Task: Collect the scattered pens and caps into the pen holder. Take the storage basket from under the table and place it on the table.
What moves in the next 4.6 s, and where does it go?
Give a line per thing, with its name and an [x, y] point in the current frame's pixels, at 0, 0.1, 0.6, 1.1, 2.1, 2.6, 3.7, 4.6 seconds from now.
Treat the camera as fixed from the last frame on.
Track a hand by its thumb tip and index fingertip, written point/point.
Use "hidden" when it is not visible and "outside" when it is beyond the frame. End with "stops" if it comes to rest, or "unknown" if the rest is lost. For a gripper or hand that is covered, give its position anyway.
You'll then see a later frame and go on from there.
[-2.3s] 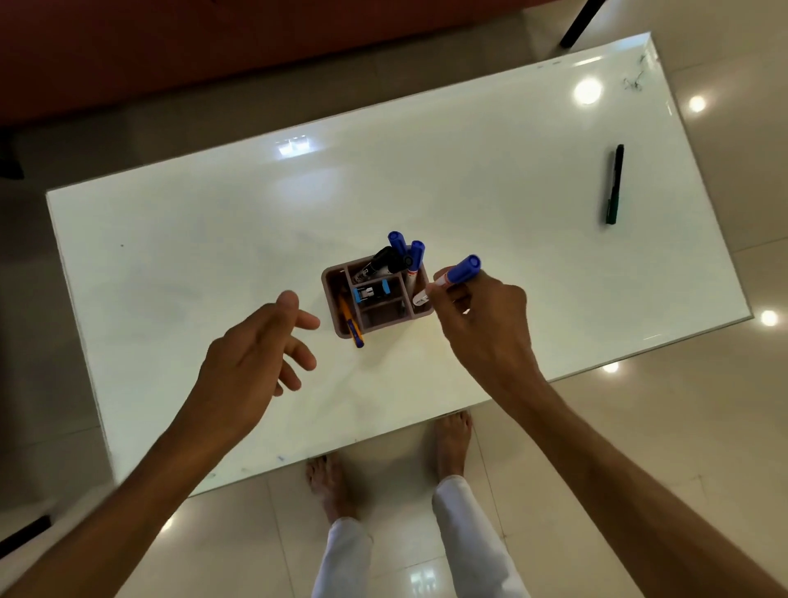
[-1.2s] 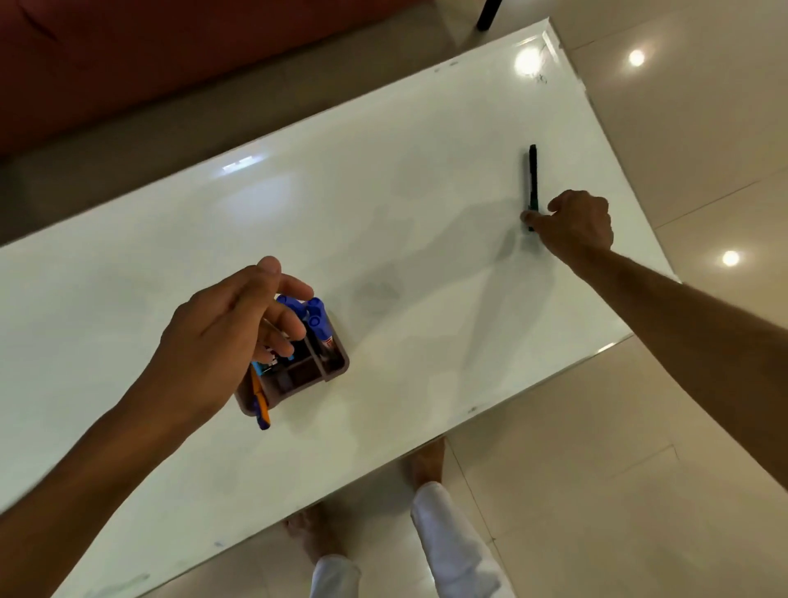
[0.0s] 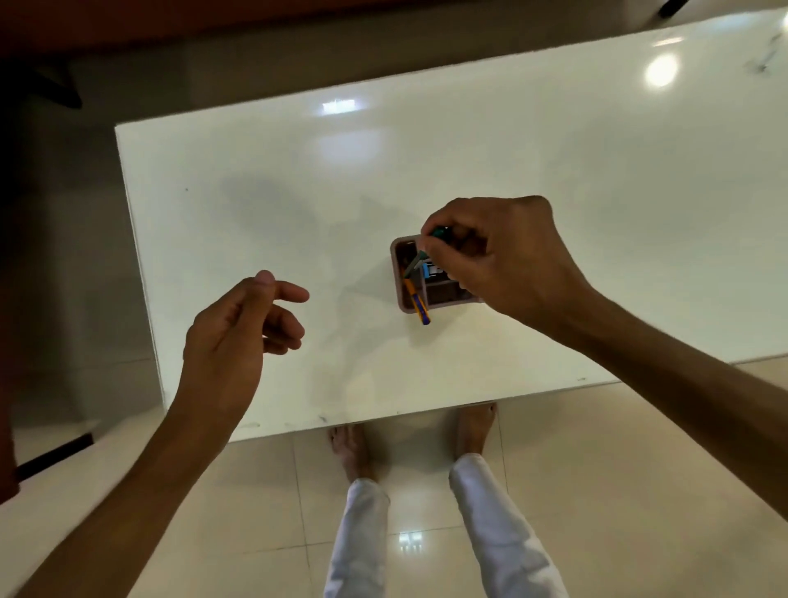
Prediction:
gray storage basket: hidden hidden hidden hidden [352, 389] [352, 389] [348, 466] outside
left hand: [262, 276]/[304, 297] [240, 284]/[285, 302] [181, 323]/[233, 340] [223, 391]/[260, 411] [331, 527]/[343, 524] [285, 405]/[285, 388] [253, 459]/[275, 461] outside
right hand: [429, 238]/[428, 238] [418, 243]/[419, 243] [408, 251]/[412, 236] [483, 331]/[465, 324] [456, 485]/[443, 479] [452, 364]/[437, 350] [434, 432]/[418, 427] outside

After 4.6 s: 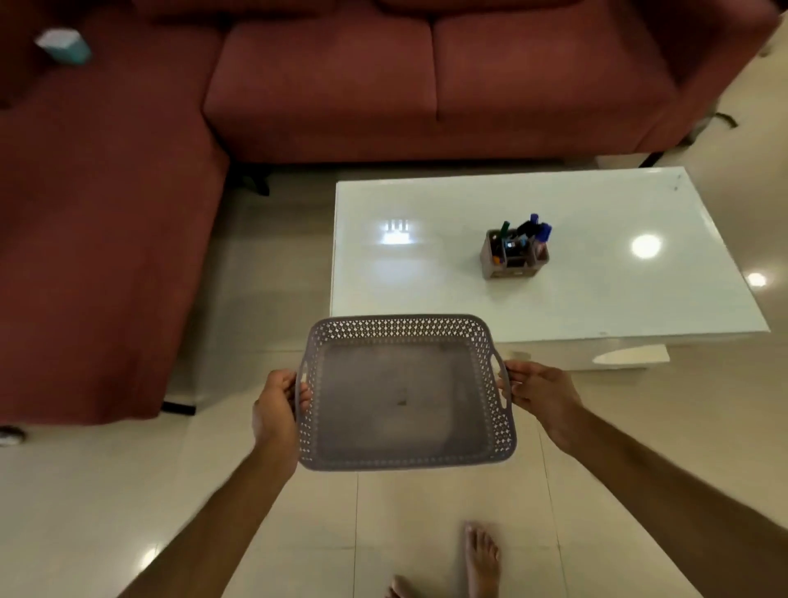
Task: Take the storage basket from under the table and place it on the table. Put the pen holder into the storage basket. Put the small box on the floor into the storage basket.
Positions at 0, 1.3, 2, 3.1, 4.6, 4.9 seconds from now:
brown pen holder: [513, 254] [513, 254] [543, 217] [425, 245] stops
gray storage basket: [404, 393] [420, 272] [439, 269] [457, 266] stops
left hand: [293, 377]/[304, 385] [344, 248]/[358, 257] [362, 244]/[375, 253] [390, 258]/[387, 252] [254, 369]/[264, 369] [235, 396]/[246, 398]
right hand: [512, 390]/[501, 373] [555, 256]/[556, 260] [565, 224]/[560, 214] [454, 251]/[447, 244] [310, 313]/[305, 319] [284, 354]/[283, 361]

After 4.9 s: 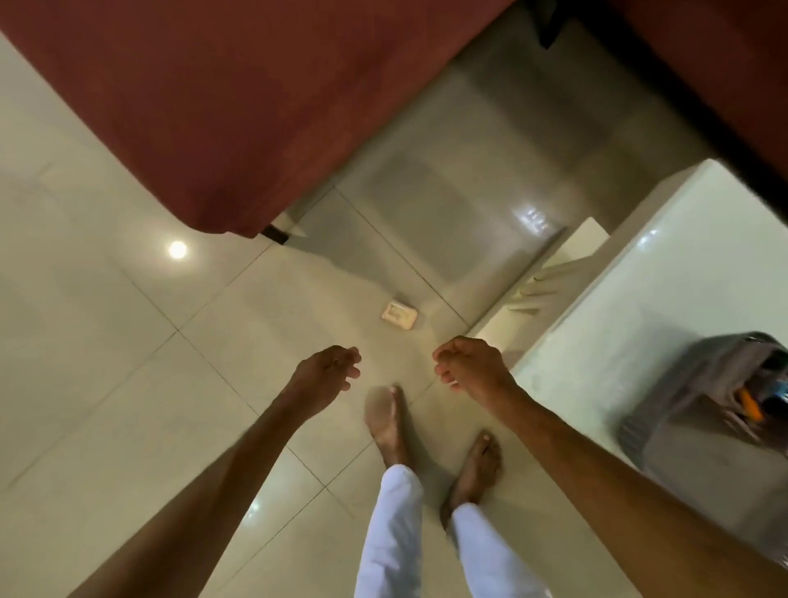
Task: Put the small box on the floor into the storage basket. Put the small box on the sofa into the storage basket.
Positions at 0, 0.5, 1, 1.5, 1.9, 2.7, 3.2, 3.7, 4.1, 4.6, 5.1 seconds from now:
small pink box: [399, 314] [395, 314] [378, 360] [571, 429] [782, 471] outside outside outside outside outside hidden
left hand: [351, 352]/[360, 363] [333, 327]/[344, 336] [323, 347]/[331, 364] [418, 317]/[416, 341] [560, 355]/[547, 381] [669, 435]/[679, 386] [669, 433]/[674, 384] [646, 388]/[624, 365] [620, 368]/[609, 360] unknown
right hand: [442, 358]/[435, 365] [400, 330]/[408, 299] [376, 352]/[391, 345] [560, 397]/[524, 405] [773, 414]/[718, 431] outside outside [734, 497]/[722, 476] [729, 459]/[699, 442] unknown

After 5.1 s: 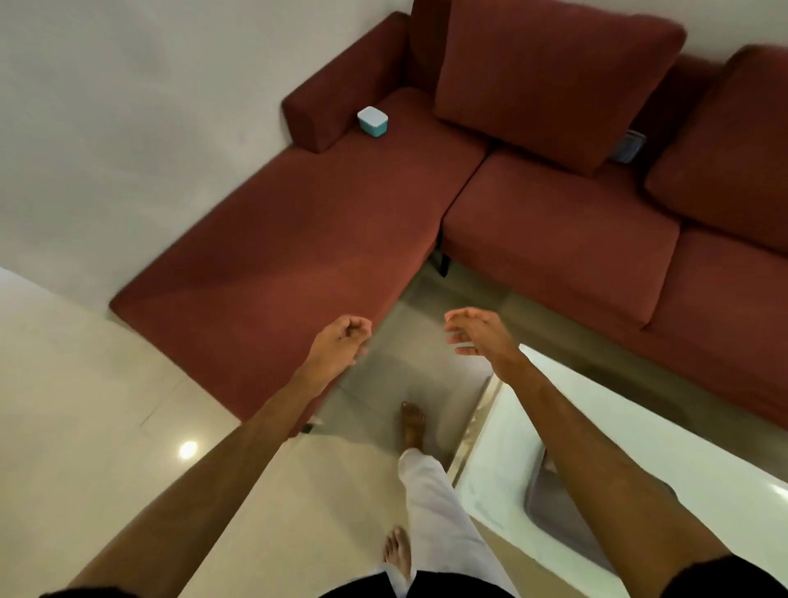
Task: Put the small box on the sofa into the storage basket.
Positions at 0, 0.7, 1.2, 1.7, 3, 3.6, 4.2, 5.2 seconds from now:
teal box with white lid: [373, 121] [373, 121] [373, 121] [373, 121] [501, 175] [625, 354] [589, 501] [562, 493]
left hand: [366, 330]/[371, 327] [370, 208]/[374, 209] [366, 148]/[369, 149] [360, 140]/[363, 140] [448, 159]/[451, 163] [545, 304]/[539, 311] [558, 380]/[530, 378] [523, 373]/[511, 372]
right hand: [452, 322]/[446, 322] [445, 173]/[442, 181] [407, 115]/[406, 121] [386, 111]/[390, 118] [509, 182]/[513, 187] [637, 375]/[645, 379] [603, 531]/[605, 523] [558, 503]/[576, 505]

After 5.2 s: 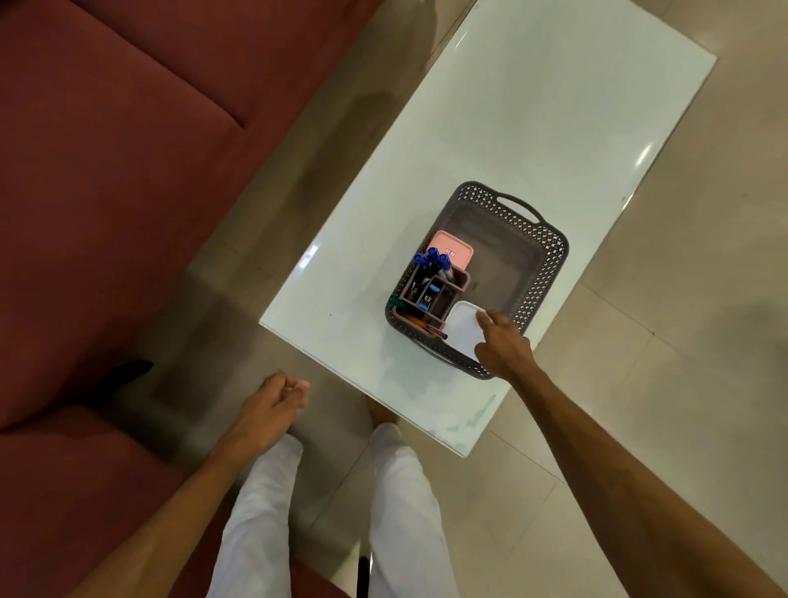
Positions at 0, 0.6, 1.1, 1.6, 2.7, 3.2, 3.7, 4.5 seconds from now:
square blue-lidded box: outside outside outside outside outside outside outside [106, 165]
left hand: [304, 385]/[301, 398] [243, 389]/[244, 397] outside outside outside outside outside [38, 194]/[57, 203]
right hand: [484, 350]/[483, 315] [428, 371]/[419, 381] [41, 303]/[71, 316] outside outside unknown

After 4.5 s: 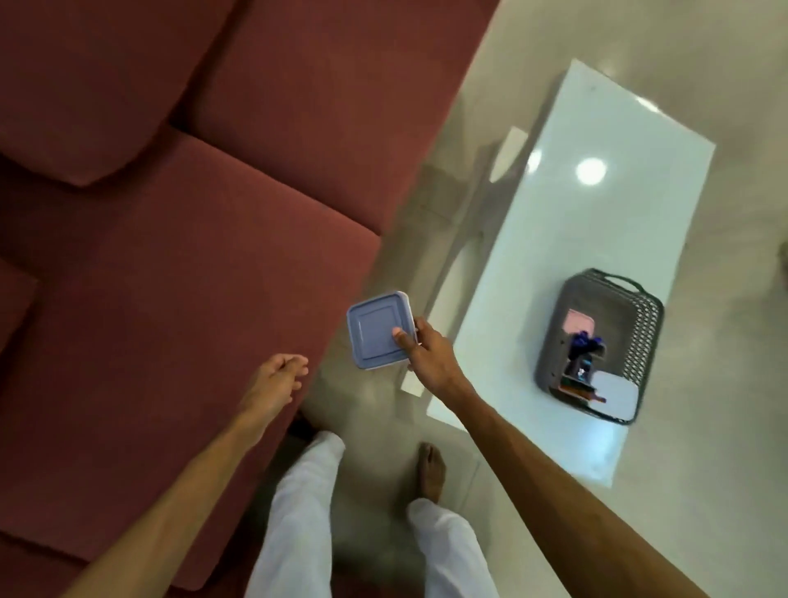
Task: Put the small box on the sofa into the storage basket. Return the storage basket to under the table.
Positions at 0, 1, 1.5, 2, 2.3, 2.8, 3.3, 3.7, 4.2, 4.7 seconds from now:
gray storage basket: [600, 346] [600, 346] [600, 346] [600, 346] [600, 346] [605, 345] [650, 385] [729, 436] [727, 425] [629, 390]
square blue-lidded box: [382, 330] [737, 401] [691, 356] [525, 349] stops
left hand: [299, 361]/[307, 363] [562, 412]/[559, 413] [570, 422]/[567, 420] [610, 422]/[603, 422] [611, 428]/[607, 423] [603, 418]/[589, 410] [655, 459]/[635, 450] [725, 520]/[702, 507] [731, 497]/[707, 488] [612, 443]/[612, 441]
right hand: [395, 327]/[398, 320] [726, 387]/[713, 372] [678, 339]/[671, 328] [651, 341]/[644, 333] [653, 336]/[640, 330] [649, 288]/[632, 289] [693, 330]/[680, 331] [782, 396]/[771, 386] [770, 374]/[758, 375] [665, 354]/[655, 353]

